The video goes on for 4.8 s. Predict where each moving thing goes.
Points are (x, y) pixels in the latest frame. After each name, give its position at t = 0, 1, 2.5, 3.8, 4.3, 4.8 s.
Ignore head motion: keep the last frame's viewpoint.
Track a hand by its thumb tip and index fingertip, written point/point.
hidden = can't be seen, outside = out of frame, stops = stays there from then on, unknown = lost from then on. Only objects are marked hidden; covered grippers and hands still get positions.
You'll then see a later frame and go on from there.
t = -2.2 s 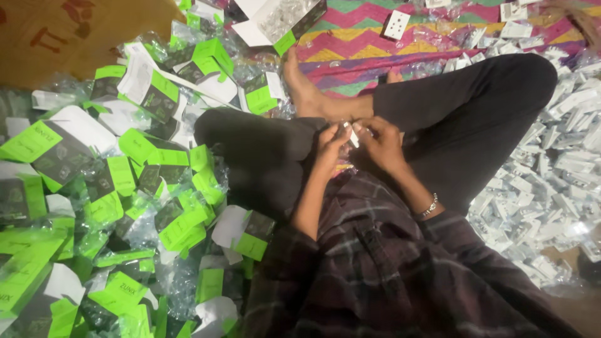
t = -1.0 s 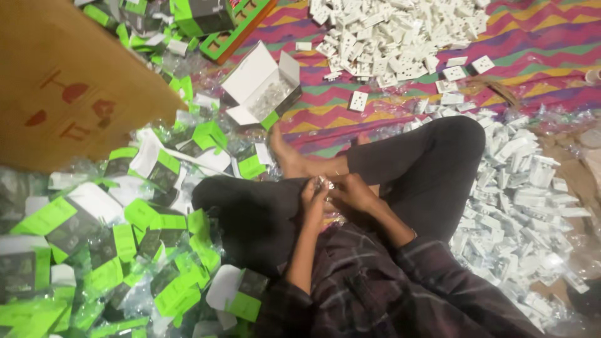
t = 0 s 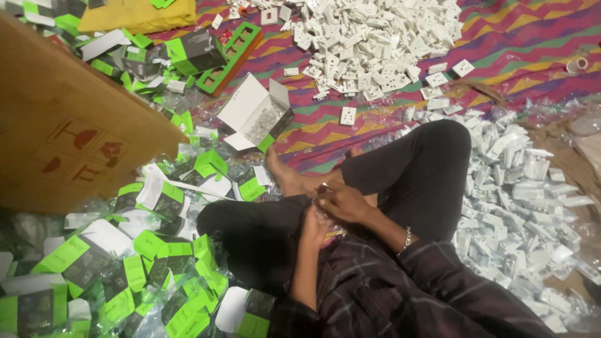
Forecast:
left hand: (318, 194)/(326, 194) (97, 312)/(88, 302) (303, 191)/(309, 189) (312, 188)/(325, 192) (303, 189)/(316, 193) (313, 191)/(323, 195)
right hand: (321, 203)/(318, 197) (341, 175)/(336, 176) (494, 186)/(498, 185) (333, 206)/(328, 199) (337, 218)/(327, 206) (327, 206)/(330, 204)

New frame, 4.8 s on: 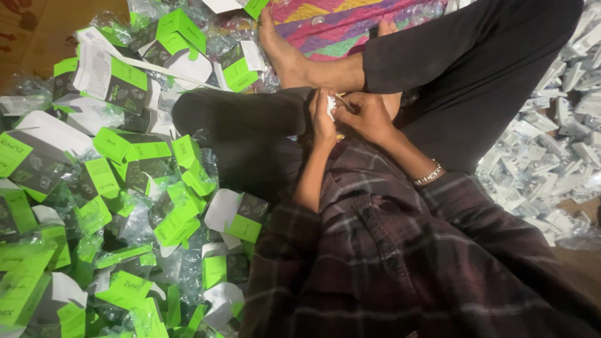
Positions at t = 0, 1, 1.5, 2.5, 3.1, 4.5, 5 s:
small white switch module: (331, 107) (330, 104) (335, 88) (332, 89) (327, 86) (325, 86) (333, 87)
left hand: (320, 87)/(333, 93) (320, 90)/(330, 95) (335, 90)/(332, 82) (332, 83)/(336, 80) (329, 86)/(319, 72) (328, 82)/(317, 77) (337, 77)/(326, 66)
right hand: (337, 109)/(340, 106) (337, 101)/(338, 109) (346, 92)/(347, 86) (351, 81)/(353, 81) (337, 98)/(343, 85) (369, 79)/(374, 73) (307, 9)/outside

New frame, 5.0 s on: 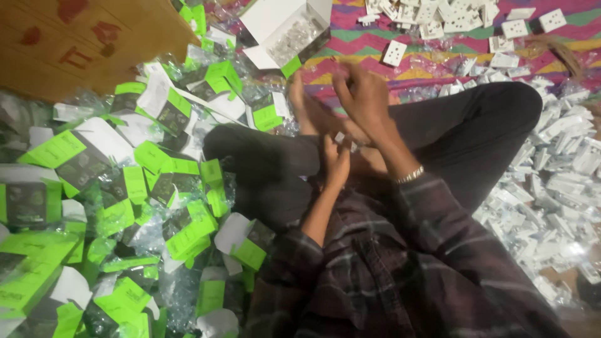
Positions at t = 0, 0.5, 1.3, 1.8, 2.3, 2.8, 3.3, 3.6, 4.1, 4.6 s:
small white switch module: (344, 141) (337, 137) (364, 172) hidden hidden hidden hidden hidden hidden hidden
thin screwdriver: hidden (354, 136) (369, 127) (390, 114) hidden hidden hidden hidden hidden hidden
left hand: (349, 133)/(340, 123) (338, 133)/(335, 126) (370, 174)/(367, 154) (410, 74)/(393, 42) (326, 150)/(325, 143) (199, 154)/(215, 146) (340, 128)/(350, 129) (332, 128)/(340, 129) (323, 130)/(335, 130) (329, 128)/(340, 134)
right hand: (338, 79)/(343, 63) (349, 138)/(350, 132) (377, 114)/(374, 116) (397, 105)/(391, 111) (408, 135)/(405, 119) (487, 187)/(513, 167) (546, 146)/(537, 148) (380, 147)/(376, 126) (350, 162)/(345, 154) (354, 154)/(353, 151)

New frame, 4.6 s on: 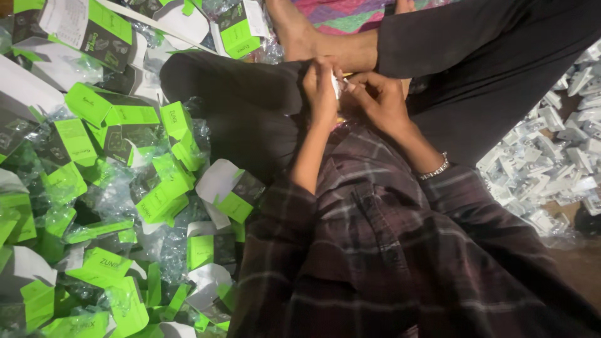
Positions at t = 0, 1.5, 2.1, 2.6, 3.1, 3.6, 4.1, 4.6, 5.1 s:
small white switch module: (335, 85) (342, 70) (342, 73) (339, 69) (348, 70) (349, 68) (350, 76) (351, 74) (354, 72)
thin screwdriver: hidden (355, 80) hidden hidden hidden (360, 80) (374, 65) (389, 50) hidden
left hand: (320, 52)/(334, 59) (342, 62)/(346, 58) (339, 62)/(344, 57) (340, 64)/(340, 55) (337, 62)/(351, 58) (349, 71)/(351, 62) (343, 68)/(347, 59) (352, 72)/(352, 59) (345, 70)/(345, 56)
right hand: (352, 87)/(350, 82) (357, 84)/(361, 80) (359, 83)/(363, 81) (356, 95)/(354, 88) (352, 83)/(355, 72) (353, 83)/(358, 86) (361, 73)/(361, 79) (377, 59)/(371, 60) (350, 75)/(353, 61)

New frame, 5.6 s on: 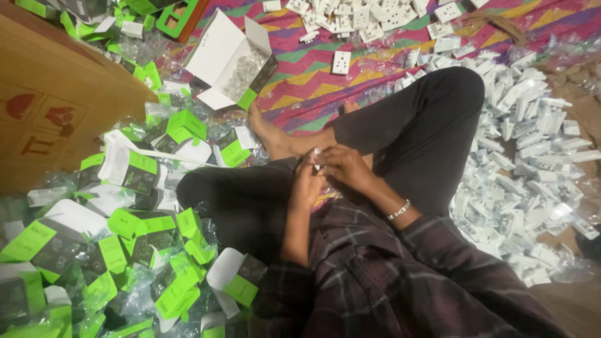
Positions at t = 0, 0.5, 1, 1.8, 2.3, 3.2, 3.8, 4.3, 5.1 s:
small white switch module: (317, 159) (323, 173) (317, 168) (315, 167) (314, 169) (321, 168) (316, 163) (312, 158) hidden
left hand: (311, 153)/(319, 146) (325, 158)/(329, 153) (314, 153)/(322, 150) (322, 154)/(323, 153) (318, 153)/(318, 153) (314, 154)/(307, 147) (311, 145)/(318, 146) (288, 147)/(309, 135) (309, 147)/(318, 142)
right hand: (322, 172)/(318, 160) (329, 148)/(327, 147) (320, 171)/(318, 153) (330, 153)/(332, 152) (327, 165)/(331, 157) (302, 134)/(311, 131) (313, 146)/(304, 160) (309, 167)/(308, 143) (474, 148)/(497, 136)

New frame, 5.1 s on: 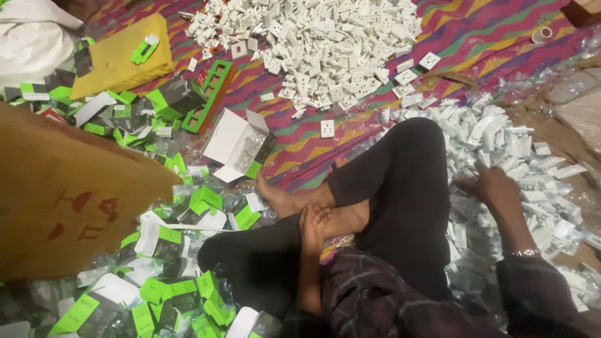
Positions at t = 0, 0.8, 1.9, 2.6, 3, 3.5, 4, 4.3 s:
small white switch module: hidden (392, 180) (314, 213) (308, 214) (312, 215) (314, 215) (299, 212) (307, 215)
thin screwdriver: hidden (410, 158) hidden hidden hidden hidden hidden (322, 214)
left hand: (307, 202)/(315, 197) (308, 201)/(316, 194) (290, 210)/(298, 195) (302, 206)/(301, 198) (308, 208)/(308, 199) (312, 208)/(310, 200) (293, 207)/(292, 200) (298, 209)/(300, 200)
right hand: (454, 181)/(474, 167) (401, 161)/(402, 157) (317, 218)/(322, 209) (317, 209)/(317, 206) (320, 214)/(316, 209) (322, 218)/(317, 213) (322, 236)/(315, 228) (314, 217)/(314, 211)

